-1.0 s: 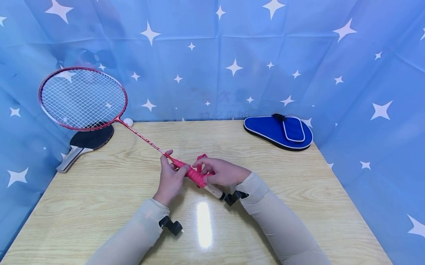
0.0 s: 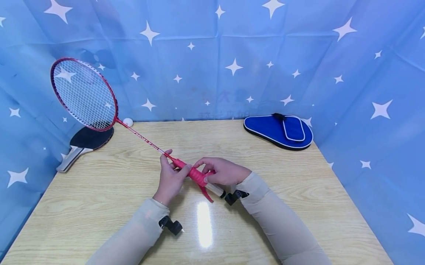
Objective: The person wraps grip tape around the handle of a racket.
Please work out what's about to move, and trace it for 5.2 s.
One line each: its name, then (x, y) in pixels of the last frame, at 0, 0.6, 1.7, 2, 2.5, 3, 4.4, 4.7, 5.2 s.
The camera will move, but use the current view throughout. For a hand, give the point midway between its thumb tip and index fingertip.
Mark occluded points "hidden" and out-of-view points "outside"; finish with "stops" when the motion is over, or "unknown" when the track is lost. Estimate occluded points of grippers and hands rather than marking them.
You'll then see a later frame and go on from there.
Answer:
red badminton racket: (122, 124) (124, 123) (128, 120) (124, 121) (125, 120) (127, 120) (130, 119) (124, 120) (123, 122)

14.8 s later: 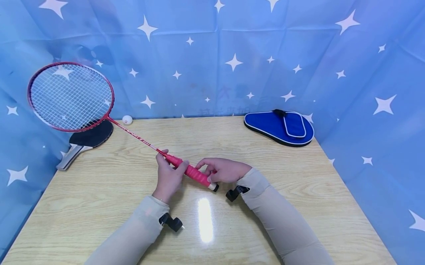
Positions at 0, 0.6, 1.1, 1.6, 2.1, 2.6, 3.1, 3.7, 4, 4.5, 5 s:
red badminton racket: (113, 121) (114, 121) (114, 123) (113, 125) (110, 126) (107, 125) (109, 122) (106, 123) stops

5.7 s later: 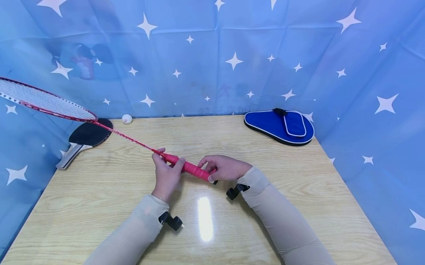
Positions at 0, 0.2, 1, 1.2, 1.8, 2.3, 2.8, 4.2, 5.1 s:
red badminton racket: (102, 126) (100, 127) (100, 128) (98, 129) (97, 130) (97, 130) (97, 131) (102, 137) (108, 147)
pink grip tape: (196, 172) (195, 171) (195, 170) (196, 170) (196, 170) (196, 168) (196, 167) (199, 167) (207, 164)
left hand: (179, 154) (178, 154) (177, 154) (176, 154) (177, 155) (177, 154) (177, 154) (179, 154) (188, 153)
right hand: (208, 175) (208, 175) (209, 174) (210, 174) (210, 172) (211, 171) (212, 170) (212, 158) (223, 168)

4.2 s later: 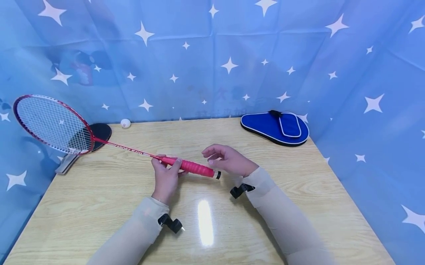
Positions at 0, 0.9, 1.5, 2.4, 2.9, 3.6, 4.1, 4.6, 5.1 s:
red badminton racket: (101, 141) (108, 151) (107, 152) (108, 151) (108, 151) (110, 152) (112, 153) (112, 153) (115, 154)
pink grip tape: (197, 169) (205, 166) stops
left hand: (177, 157) (185, 155) stops
right hand: (210, 159) (220, 169) (221, 168) (221, 167) (223, 169) (223, 172) stops

